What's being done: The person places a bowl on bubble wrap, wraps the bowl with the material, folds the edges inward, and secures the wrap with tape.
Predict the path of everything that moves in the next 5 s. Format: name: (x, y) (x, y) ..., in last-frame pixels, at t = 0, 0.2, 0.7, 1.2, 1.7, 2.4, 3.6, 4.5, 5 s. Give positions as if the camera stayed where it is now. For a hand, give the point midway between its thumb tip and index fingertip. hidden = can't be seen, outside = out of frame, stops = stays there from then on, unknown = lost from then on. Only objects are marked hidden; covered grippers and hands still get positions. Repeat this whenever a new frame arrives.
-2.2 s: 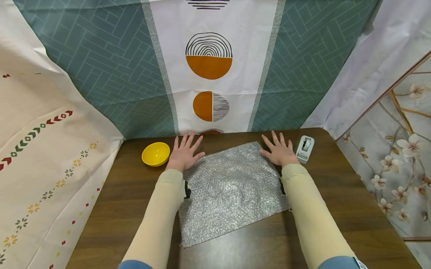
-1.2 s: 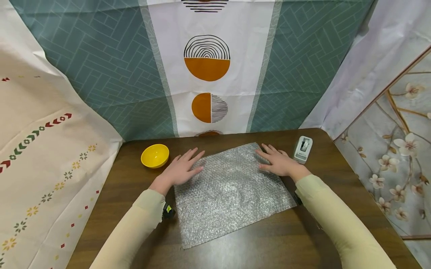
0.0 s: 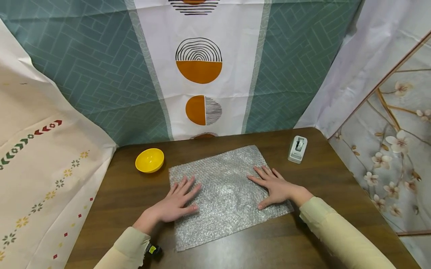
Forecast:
bubble wrap sheet: (226, 194) (225, 192) (224, 187) stops
left hand: (197, 196) (199, 194) (208, 191) (211, 195) (212, 196) (208, 193) (183, 187) (127, 168) (138, 168)

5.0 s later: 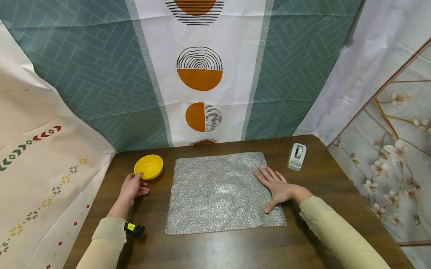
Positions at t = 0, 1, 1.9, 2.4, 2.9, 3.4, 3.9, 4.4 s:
yellow bowl: (148, 167) (148, 167) (147, 167) (146, 167) (147, 167) (154, 166) (164, 167) (179, 170)
left hand: (137, 173) (141, 174) (138, 174) (138, 173) (139, 173) (146, 172) (155, 172) (170, 174)

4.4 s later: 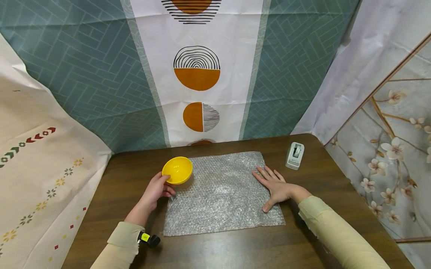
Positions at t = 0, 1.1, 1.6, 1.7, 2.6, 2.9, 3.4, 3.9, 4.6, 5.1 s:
yellow bowl: (177, 171) (222, 180) (229, 181) stops
left hand: (168, 175) (212, 182) (219, 184) (219, 184) (216, 182) (216, 183) (216, 183) (213, 182) (196, 179) (197, 176)

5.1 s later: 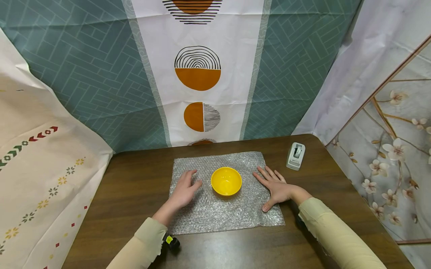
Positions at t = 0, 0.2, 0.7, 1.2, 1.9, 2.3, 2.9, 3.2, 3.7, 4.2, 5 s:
left hand: (197, 176) (201, 178) (207, 188) stops

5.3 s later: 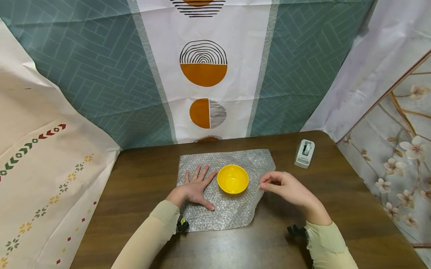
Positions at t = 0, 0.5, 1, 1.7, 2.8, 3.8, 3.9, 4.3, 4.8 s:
right hand: (259, 187) (240, 172) (232, 173) (228, 178) (229, 183) (232, 188) (233, 187) (236, 191) (238, 193)

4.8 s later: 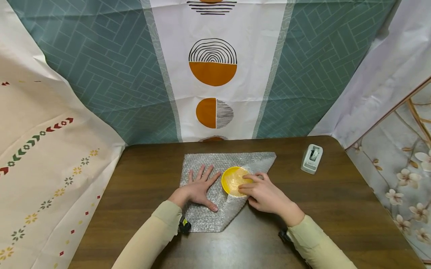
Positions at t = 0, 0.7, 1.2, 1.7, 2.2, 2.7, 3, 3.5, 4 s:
right hand: (242, 195) (240, 196) (238, 196) (238, 195) (238, 196) (238, 195) (242, 193) (246, 192) (250, 191)

